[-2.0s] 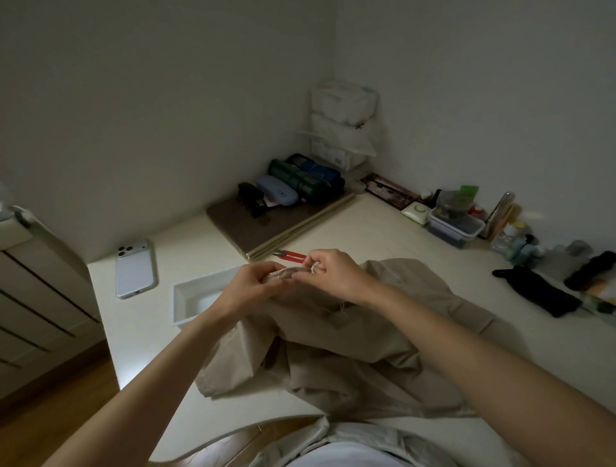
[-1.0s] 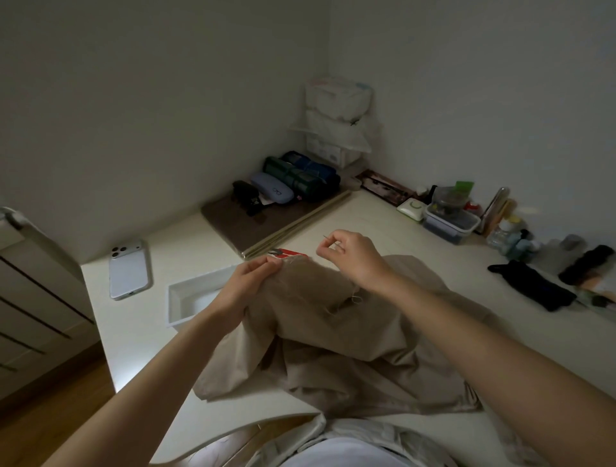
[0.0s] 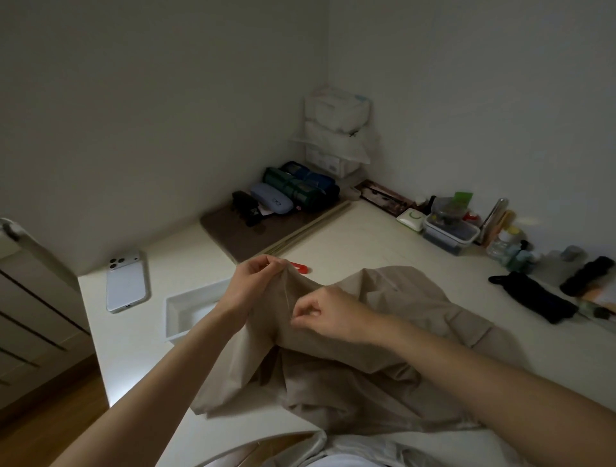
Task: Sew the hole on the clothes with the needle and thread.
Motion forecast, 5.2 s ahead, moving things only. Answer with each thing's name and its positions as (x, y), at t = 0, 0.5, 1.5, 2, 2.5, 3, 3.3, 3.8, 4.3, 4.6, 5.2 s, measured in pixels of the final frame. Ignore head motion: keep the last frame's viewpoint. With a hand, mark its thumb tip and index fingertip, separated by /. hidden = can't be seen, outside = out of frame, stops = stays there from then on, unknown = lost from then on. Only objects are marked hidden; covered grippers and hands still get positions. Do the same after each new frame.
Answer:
beige garment: (342, 349) (340, 347) (344, 346) (345, 347) (344, 348) (360, 350) (361, 353) (358, 351) (357, 351) (357, 351) (348, 349)
sewing needle with white thread: (303, 310) (301, 260) (319, 257) (313, 257) (306, 279) (304, 297) (308, 301) (303, 282) (294, 266) (288, 267) (261, 243)
left hand: (283, 257)/(289, 266) (285, 257)/(301, 264) (291, 269)/(293, 274) (289, 270)/(290, 273) (288, 270)/(290, 272) (303, 307)/(307, 307) (309, 314)/(312, 315) (301, 286)/(305, 287) (294, 280)/(300, 281) (292, 273)/(298, 279) (263, 259)/(262, 267)
right hand: (287, 318)/(288, 323) (291, 273)/(291, 275) (307, 271)/(315, 273) (322, 261)/(310, 264) (308, 280)/(309, 287) (308, 298)/(309, 303) (315, 304)/(314, 309) (303, 288)/(301, 290) (297, 288)/(299, 296) (293, 289)/(292, 296) (337, 336)/(349, 361)

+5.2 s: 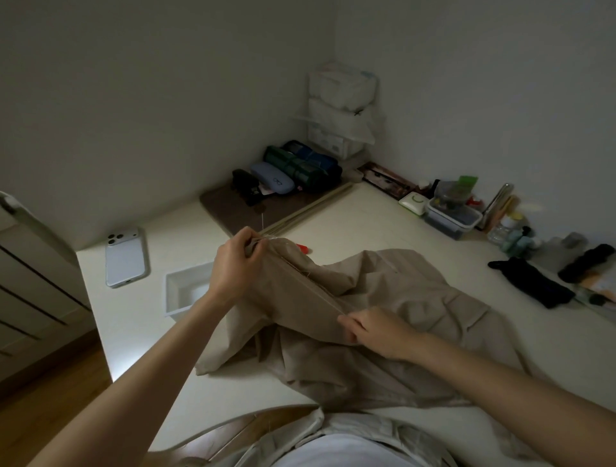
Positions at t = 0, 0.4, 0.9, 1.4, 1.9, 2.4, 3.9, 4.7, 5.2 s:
beige garment: (348, 327) (349, 326) (350, 328) (340, 335) (322, 324) (322, 324) (334, 327) (337, 328) (344, 330)
sewing needle with white thread: (263, 221) (270, 219) (300, 234) (308, 191) (325, 212) (292, 210) (283, 258) (314, 252) (322, 263)
left hand: (264, 237)/(263, 245) (272, 237)/(273, 243) (295, 253)/(304, 248) (302, 249)/(311, 242) (252, 179)/(264, 189) (263, 192)/(276, 203) (236, 202)/(248, 207) (257, 230)/(256, 245) (294, 272)/(294, 272)
right hand: (337, 315)/(347, 339) (336, 309)/(340, 315) (291, 239)/(289, 241) (299, 193)/(291, 200) (323, 206)/(314, 214) (271, 180)/(254, 202) (272, 269)/(278, 274) (304, 257)/(316, 267) (315, 268)/(322, 274)

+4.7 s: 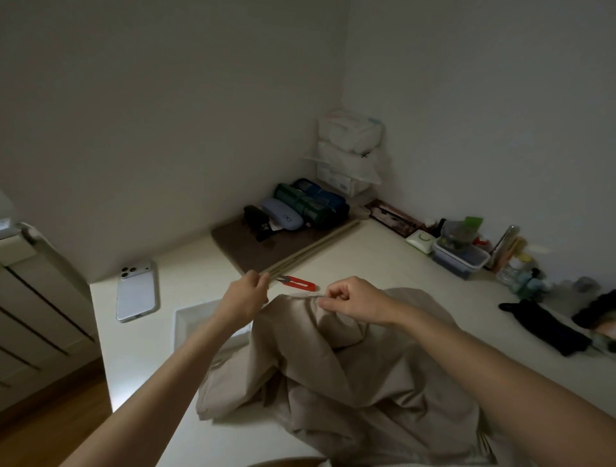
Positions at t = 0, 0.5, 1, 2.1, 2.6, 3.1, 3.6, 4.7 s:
sewing needle with white thread: (323, 294) (331, 305) (331, 240) (383, 229) (312, 288) (308, 298) (312, 299) (302, 299)
left hand: (268, 271)/(266, 285) (303, 315)/(303, 314) (300, 289)/(301, 281) (282, 229)/(288, 239) (301, 268)/(298, 285) (292, 314)/(282, 314) (297, 303)/(297, 311) (296, 295)/(296, 307)
right hand: (314, 299)/(325, 310) (324, 311)/(331, 317) (331, 245)/(314, 245) (389, 225)/(375, 223) (294, 300)/(298, 297) (303, 318)/(317, 315) (307, 300)/(311, 308) (302, 300)/(298, 305)

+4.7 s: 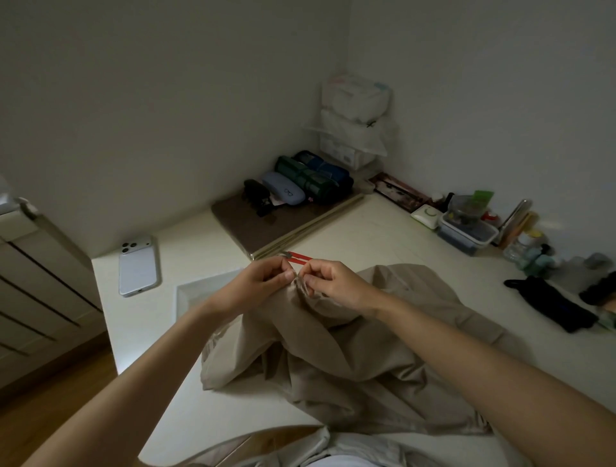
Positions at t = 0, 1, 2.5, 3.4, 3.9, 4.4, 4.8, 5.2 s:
sewing needle with white thread: (301, 275) (314, 258) (314, 258) (323, 304) (311, 251) (296, 329) (302, 287) (297, 261)
left hand: (295, 272)/(295, 283) (290, 254)/(301, 263) (284, 245)/(288, 253) (287, 240)/(289, 249) (290, 247)/(293, 255) (283, 241)/(287, 249) (284, 242)/(287, 249) (290, 247)/(293, 253)
right hand: (302, 276)/(297, 282) (298, 258)/(294, 247) (294, 261)/(299, 259) (314, 304)/(318, 314) (294, 257)/(296, 263) (289, 333)/(291, 334) (293, 296)/(295, 290) (292, 267)/(296, 277)

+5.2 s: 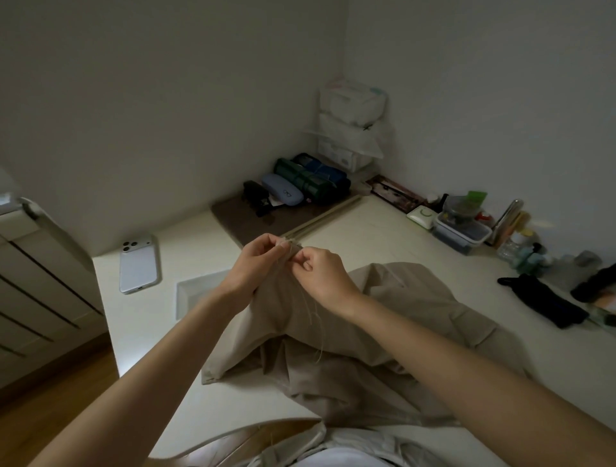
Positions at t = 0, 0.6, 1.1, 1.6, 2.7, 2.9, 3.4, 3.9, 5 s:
sewing needle with white thread: (295, 255) (295, 259) (314, 249) (324, 249) (328, 252) (328, 253) (319, 241) (292, 268) (317, 272)
left hand: (288, 242)/(291, 248) (287, 245)/(291, 251) (284, 247)/(286, 256) (286, 251)/(284, 260) (283, 264)/(286, 264) (275, 270)/(283, 273) (280, 266)/(280, 275) (284, 262)/(286, 271) (274, 247)/(279, 254)
right hand: (289, 261)/(293, 270) (293, 260)/(290, 272) (303, 259)/(299, 267) (313, 252)/(331, 270) (320, 255)/(337, 274) (320, 256)/(339, 273) (324, 244)/(312, 249) (285, 274)/(293, 286) (322, 271)/(308, 269)

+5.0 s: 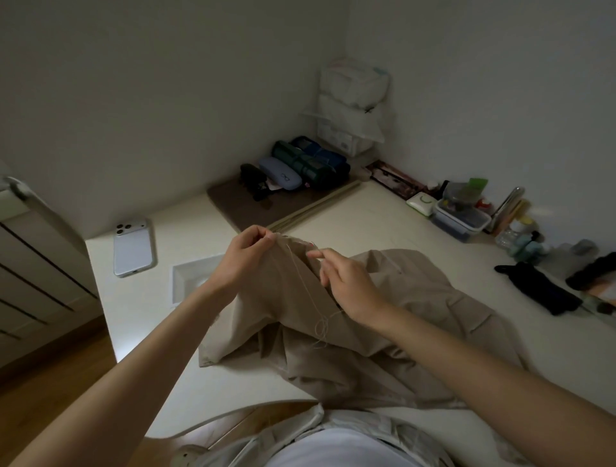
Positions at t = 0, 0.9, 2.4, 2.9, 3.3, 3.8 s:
sewing needle with white thread: (317, 256) (285, 253) (281, 241) (265, 213) (257, 216) (289, 221)
left hand: (273, 230)/(278, 238) (274, 240)/(273, 247) (277, 237)/(280, 248) (266, 225)/(273, 231) (258, 229)/(263, 233) (282, 243)/(283, 251)
right hand: (322, 256)/(307, 254) (290, 258)/(290, 266) (283, 242)/(282, 253) (280, 260)/(282, 271) (280, 283)/(289, 287) (283, 224)/(275, 228)

